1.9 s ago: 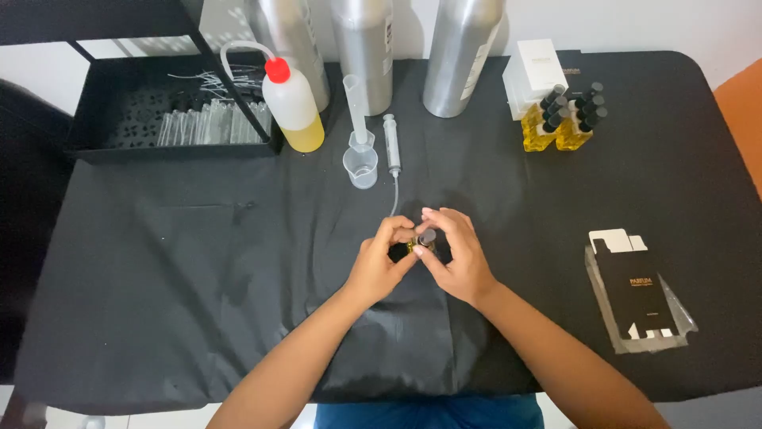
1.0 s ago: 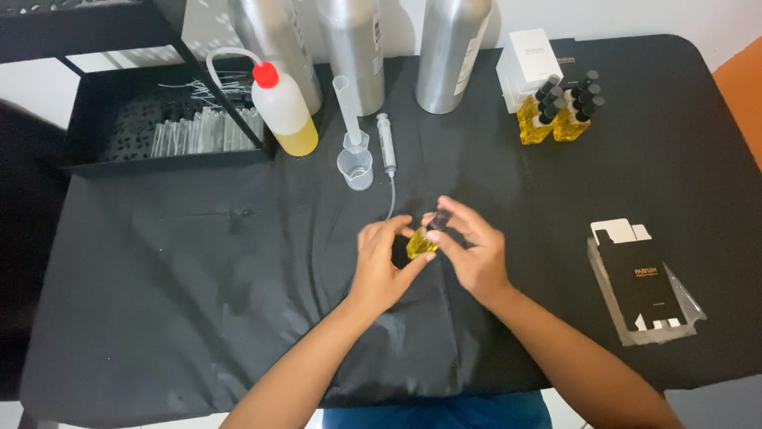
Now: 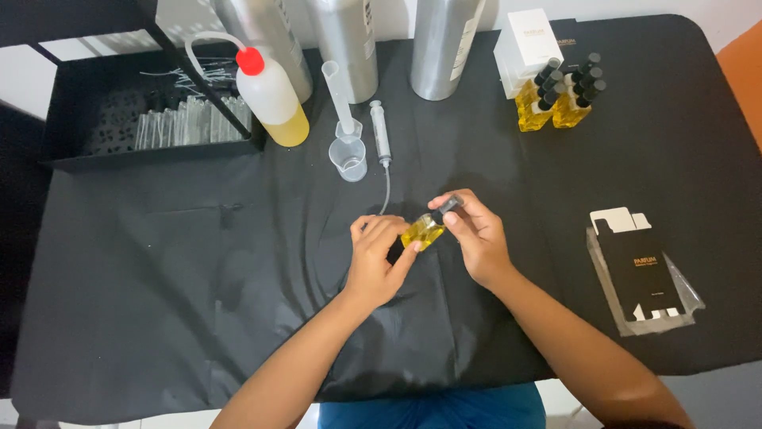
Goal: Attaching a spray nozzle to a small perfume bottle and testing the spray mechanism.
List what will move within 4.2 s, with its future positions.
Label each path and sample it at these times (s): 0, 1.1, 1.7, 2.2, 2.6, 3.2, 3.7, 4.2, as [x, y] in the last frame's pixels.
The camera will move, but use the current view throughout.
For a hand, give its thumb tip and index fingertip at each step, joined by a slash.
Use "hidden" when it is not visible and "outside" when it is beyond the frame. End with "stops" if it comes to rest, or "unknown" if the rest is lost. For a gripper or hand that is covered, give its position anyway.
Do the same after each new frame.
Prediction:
small yellow perfume bottle with black spray top: [430, 225] [410, 257] [410, 259] [409, 259] [409, 254] [404, 254] [403, 259] [407, 259]
left hand: [419, 241]/[414, 236] [428, 258]/[416, 256] [426, 264]/[418, 258] [425, 262]/[418, 255] [427, 258]/[416, 246] [421, 262]/[410, 249] [423, 261]/[412, 252] [425, 261]/[417, 250]
right hand: [445, 213]/[432, 205] [419, 248]/[432, 256] [421, 253]/[429, 256] [420, 255]/[431, 254] [422, 249]/[437, 254] [424, 244]/[430, 259] [422, 247]/[432, 263] [425, 240]/[438, 261]

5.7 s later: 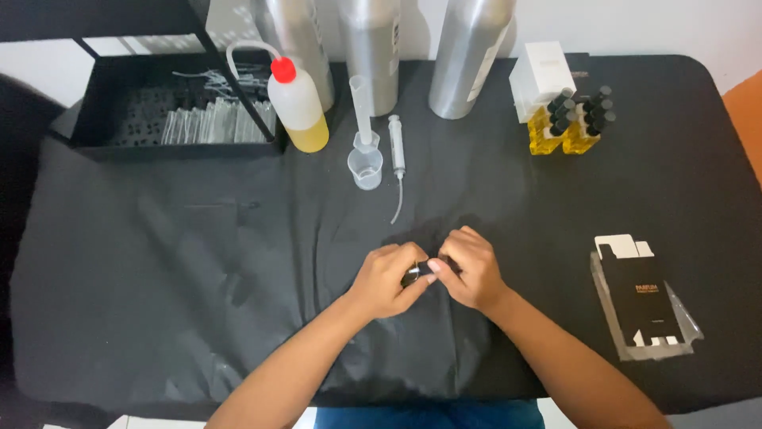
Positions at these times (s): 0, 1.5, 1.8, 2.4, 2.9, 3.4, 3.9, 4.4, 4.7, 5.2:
small yellow perfume bottle with black spray top: [414, 272] [416, 274] [411, 266] [407, 262] [405, 261] [403, 259] [407, 258] [407, 263] [406, 263] [406, 257]
left hand: [436, 274]/[426, 267] [434, 274]/[433, 267] [431, 270]/[429, 258] [424, 264]/[422, 252] [424, 262]/[422, 251] [423, 259]/[421, 248] [426, 262]/[424, 248] [427, 264]/[424, 256] [427, 264]/[424, 256] [421, 259]/[421, 244]
right hand: [430, 260]/[447, 269] [422, 264]/[445, 270] [437, 262]/[442, 250] unknown

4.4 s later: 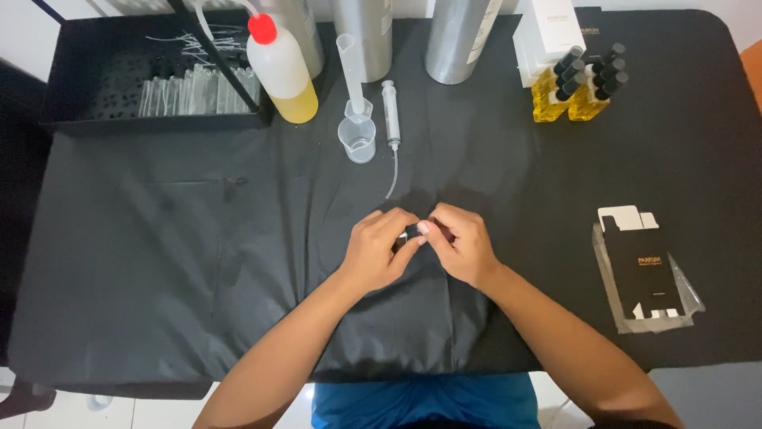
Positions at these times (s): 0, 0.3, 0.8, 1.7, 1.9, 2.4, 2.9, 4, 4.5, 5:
small yellow perfume bottle with black spray top: [404, 236] [403, 236] [403, 229] [403, 220] [404, 224] [410, 225] [419, 209] [411, 232] stops
left hand: [425, 236]/[422, 228] [424, 237]/[422, 228] [418, 232]/[419, 215] [408, 226]/[414, 208] [414, 229]/[416, 210] [420, 232]/[421, 207] [414, 223]/[410, 196] [423, 234]/[425, 218] stops
right hand: [423, 216]/[431, 236] [423, 217]/[429, 236] [424, 216]/[424, 224] [414, 220]/[418, 206] [418, 212]/[428, 215] [429, 207]/[440, 228] [452, 195]/[452, 217] [419, 216]/[437, 238] stops

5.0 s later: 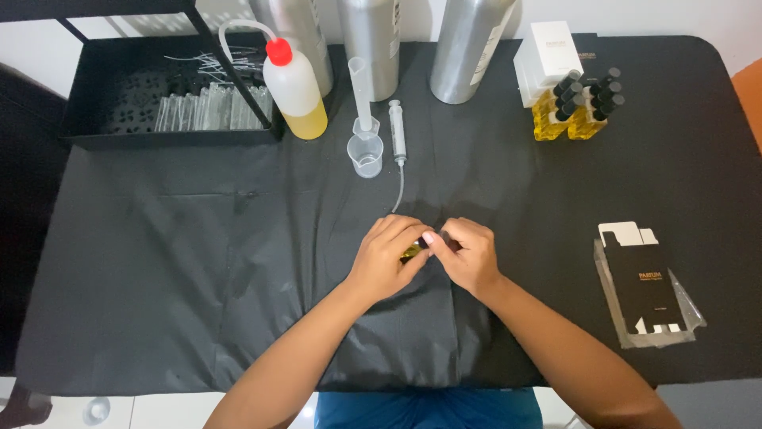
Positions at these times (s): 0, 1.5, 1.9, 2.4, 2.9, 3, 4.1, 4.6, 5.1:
small yellow perfume bottle with black spray top: [417, 247] [422, 288] [431, 261] [423, 264] [417, 263] [418, 255] [414, 247] [416, 241] [418, 241]
left hand: [430, 249]/[432, 232] [442, 279]/[449, 282] [440, 262]/[422, 267] [442, 271]/[417, 285] [442, 275]/[440, 276] [439, 266]/[435, 252] [438, 256]/[437, 235] unknown
right hand: [426, 229]/[446, 252] [437, 245]/[452, 275] [440, 232]/[456, 262] [438, 239]/[453, 270] [440, 238]/[455, 266] [443, 230]/[459, 257] [438, 219]/[430, 214] [440, 219]/[431, 209] [444, 215]/[433, 207]

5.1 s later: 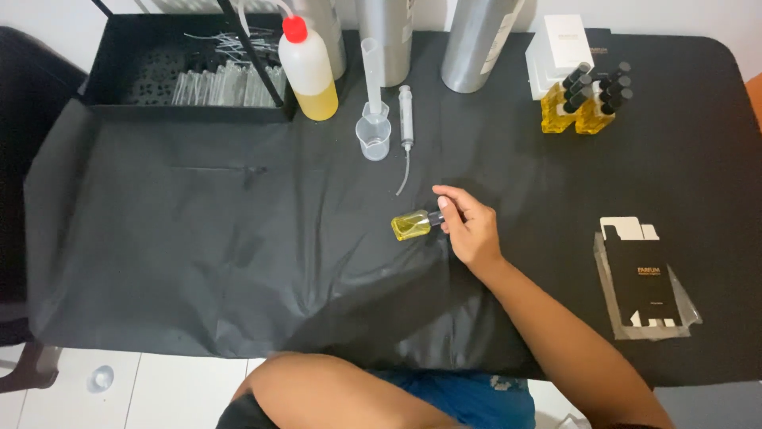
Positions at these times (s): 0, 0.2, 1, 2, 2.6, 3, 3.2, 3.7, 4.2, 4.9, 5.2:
small yellow perfume bottle with black spray top: [418, 223] [423, 214] [427, 217] [427, 217] [427, 215] [428, 214] [426, 216] [426, 216] [432, 222] [430, 242] [429, 244]
left hand: outside [538, 305]/[538, 299] [426, 223]/[435, 195] [424, 224]/[435, 199] [426, 225]/[437, 204] [424, 223]/[437, 203] [425, 222]/[438, 203] [426, 220]/[437, 204] [431, 225]/[441, 210] [448, 244]/[449, 230] [450, 254]/[456, 250]
right hand: [445, 199]/[435, 190] [455, 191]/[445, 183] [452, 195]/[443, 187] [450, 197]/[448, 207] [453, 192]/[452, 196] [447, 193]/[446, 195] [446, 195]/[444, 198] [445, 198]/[443, 198] [454, 200]/[443, 198] [461, 208]/[445, 204] [458, 217]/[440, 216]

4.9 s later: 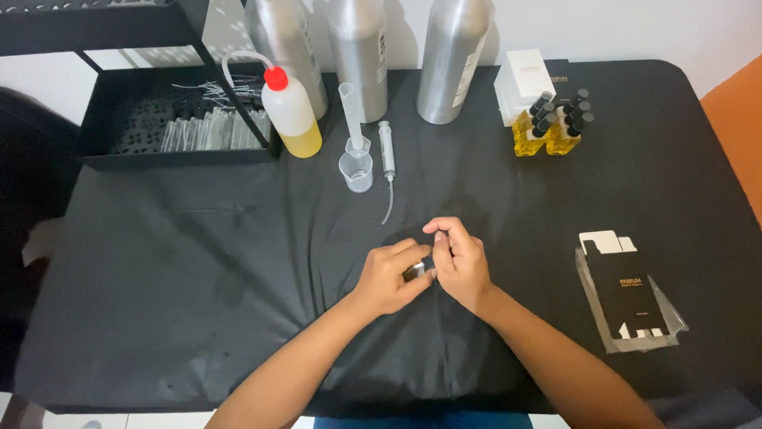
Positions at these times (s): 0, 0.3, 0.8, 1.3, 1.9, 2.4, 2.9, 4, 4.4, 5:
small yellow perfume bottle with black spray top: [417, 269] [415, 271] [419, 266] [418, 269] [420, 268] [415, 282] [414, 258] [416, 285] [418, 269] [420, 261]
left hand: [434, 270]/[434, 256] [436, 280]/[442, 275] [437, 266]/[433, 255] [436, 278]/[436, 281] [438, 266]/[432, 254] [434, 273]/[440, 276] [431, 261]/[428, 261] [437, 275]/[434, 285] [437, 268]/[421, 271] [437, 263]/[425, 265]
right hand: [444, 234]/[428, 231] [441, 243]/[424, 243] [445, 235]/[428, 232] [444, 240]/[428, 238] [441, 233]/[428, 228] [436, 244]/[421, 244] [428, 237]/[421, 223] [440, 241]/[421, 246] [439, 235]/[423, 235] [437, 233]/[424, 225]

